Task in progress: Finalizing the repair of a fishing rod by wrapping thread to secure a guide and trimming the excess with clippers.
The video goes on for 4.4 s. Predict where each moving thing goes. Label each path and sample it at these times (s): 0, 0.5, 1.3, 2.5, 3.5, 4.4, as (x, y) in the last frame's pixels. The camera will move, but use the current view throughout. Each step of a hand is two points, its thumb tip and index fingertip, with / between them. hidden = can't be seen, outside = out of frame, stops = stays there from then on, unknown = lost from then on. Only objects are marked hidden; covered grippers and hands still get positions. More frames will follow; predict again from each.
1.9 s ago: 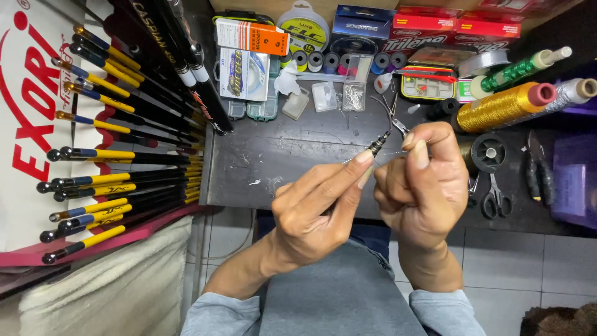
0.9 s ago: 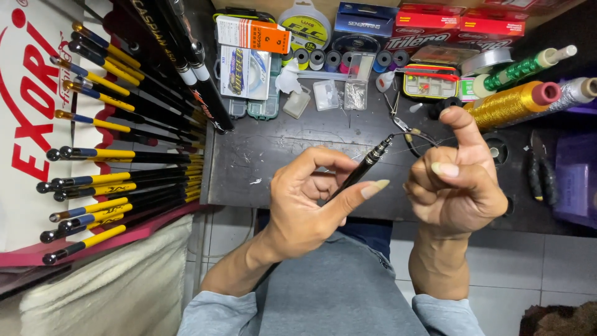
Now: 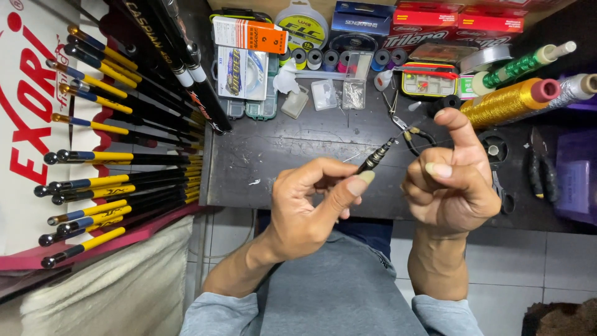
black telescopic fishing rod: (372, 160) (377, 164) (372, 159) (343, 134) (353, 142) (372, 148)
silver nail clippers: (391, 102) (391, 102) (391, 102) (391, 102) (390, 96) (413, 163)
left hand: (362, 185)/(360, 177) (369, 185)/(371, 176) (392, 168)/(388, 161) (362, 139)/(359, 141) (372, 147)/(369, 151) (380, 153)/(375, 143)
right hand: (439, 171)/(442, 120) (439, 172)/(441, 124) (424, 166)/(423, 124) (476, 178)/(483, 180) (390, 107)/(396, 102) (412, 188)/(457, 167)

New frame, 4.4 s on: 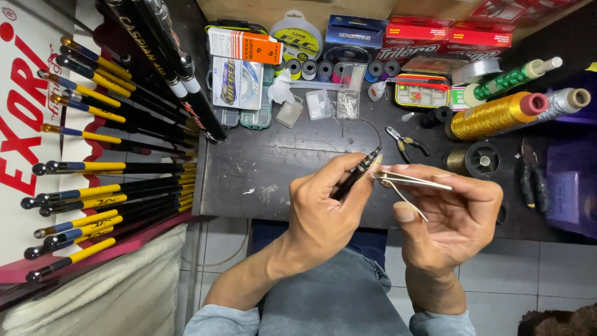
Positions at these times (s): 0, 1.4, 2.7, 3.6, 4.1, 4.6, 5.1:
black telescopic fishing rod: (364, 165) (366, 167) (321, 158) (338, 168) (327, 158) (311, 151) (297, 145)
silver nail clippers: (403, 185) (398, 187) (383, 187) stops
left hand: (372, 171)/(367, 161) (375, 174)/(371, 165) (338, 164)/(336, 163) (362, 184)/(356, 176) (345, 170)/(345, 163) (329, 157)/(328, 157) (315, 150)/(313, 147)
right hand: (404, 207)/(447, 186) (398, 209)/(441, 194) (392, 161)/(401, 165) (389, 174)/(387, 178) (372, 151)/(362, 140) (338, 128)/(347, 130) (338, 128)/(341, 130)

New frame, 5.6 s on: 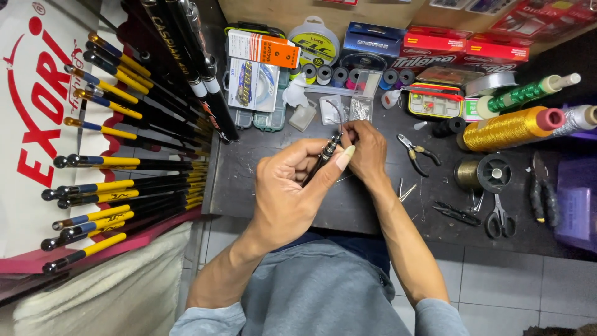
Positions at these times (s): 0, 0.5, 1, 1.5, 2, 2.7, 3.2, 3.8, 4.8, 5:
black telescopic fishing rod: (328, 151) (336, 155) (360, 166) (365, 168) (362, 169) (337, 157) (338, 154) (352, 164) (364, 169) (364, 168)
short thin piece of line: (357, 137) (370, 152) (393, 180) (380, 186) (401, 182) hidden hidden hidden (341, 136) (341, 136)
left hand: (344, 159)/(343, 155) (351, 162)/(351, 158) (372, 171)/(367, 164) (369, 175)/(369, 167) (376, 173)/(370, 167) (348, 160)/(351, 155) (349, 158)/(351, 151) (369, 167)/(373, 162) (371, 192)/(352, 191) (370, 195)/(359, 180)
right hand: (343, 130)/(345, 131) (343, 131)/(347, 136) (411, 195)/(418, 192) (396, 201)/(404, 196) (419, 198)/(426, 193) (342, 148)/(348, 139) (337, 134)/(344, 136) (412, 163)/(364, 151) (432, 184)/(429, 187) (435, 182)/(430, 186)

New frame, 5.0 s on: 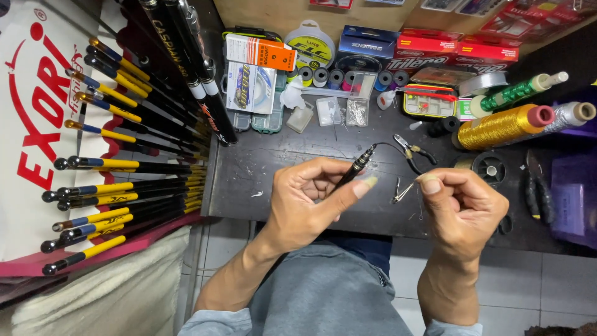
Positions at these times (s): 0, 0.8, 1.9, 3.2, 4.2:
black telescopic fishing rod: (359, 163) (363, 163) (372, 165) (377, 174) (382, 179)
left hand: (365, 188)/(355, 175) (371, 195)/(350, 177) (362, 190)/(362, 184) (369, 196)/(365, 196) (375, 201)/(370, 198)

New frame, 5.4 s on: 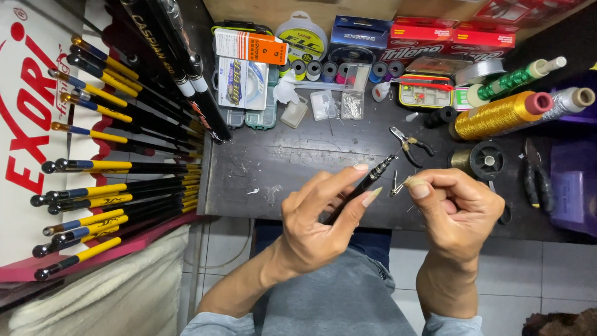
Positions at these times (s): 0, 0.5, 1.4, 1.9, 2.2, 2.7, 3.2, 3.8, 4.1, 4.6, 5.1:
black telescopic fishing rod: (374, 175) (379, 172) (383, 182) (379, 187) (376, 186) (372, 181) (365, 175) (367, 177) (370, 181) (375, 186) (381, 185)
left hand: (372, 198)/(361, 171) (367, 192)/(369, 176) (364, 204)/(371, 183) (378, 210)/(364, 179) (372, 210)/(364, 194) (367, 206)/(365, 191) (366, 201)/(355, 186) (366, 204)/(357, 190) (363, 207)/(358, 194) (371, 210)/(361, 178) (365, 205)/(369, 186)
right hand: (416, 178)/(413, 184) (414, 180)/(412, 183) (408, 181)/(401, 179) (408, 182)/(401, 184) (417, 180)/(409, 184) (418, 183)/(411, 185) (425, 194)/(417, 194) (427, 189)/(421, 191) (421, 188)/(415, 188) (417, 189)/(412, 191) (414, 191)/(411, 189)

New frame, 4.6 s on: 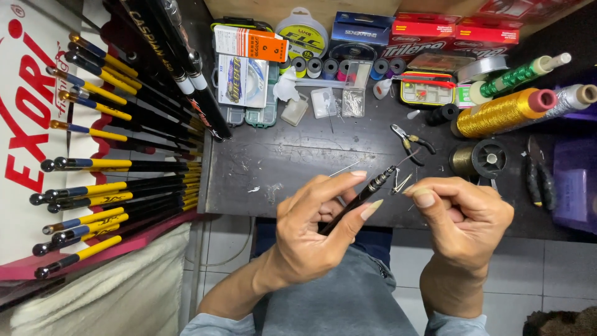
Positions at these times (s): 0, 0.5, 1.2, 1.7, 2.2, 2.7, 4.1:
black telescopic fishing rod: (375, 184) (381, 184) (385, 193) (373, 185) (371, 186) stops
left hand: (371, 209)/(361, 176) (365, 203)/(369, 184) (367, 213)/(372, 191) (358, 206)/(365, 181) (356, 210)/(367, 178) (368, 215)/(358, 199) (370, 214)/(368, 192)
right hand: (418, 188)/(412, 190) (415, 189)/(412, 188) (435, 174)/(423, 186) (406, 215)/(404, 214) (419, 200)/(417, 199) (419, 201)/(422, 197) (415, 198)/(418, 195)

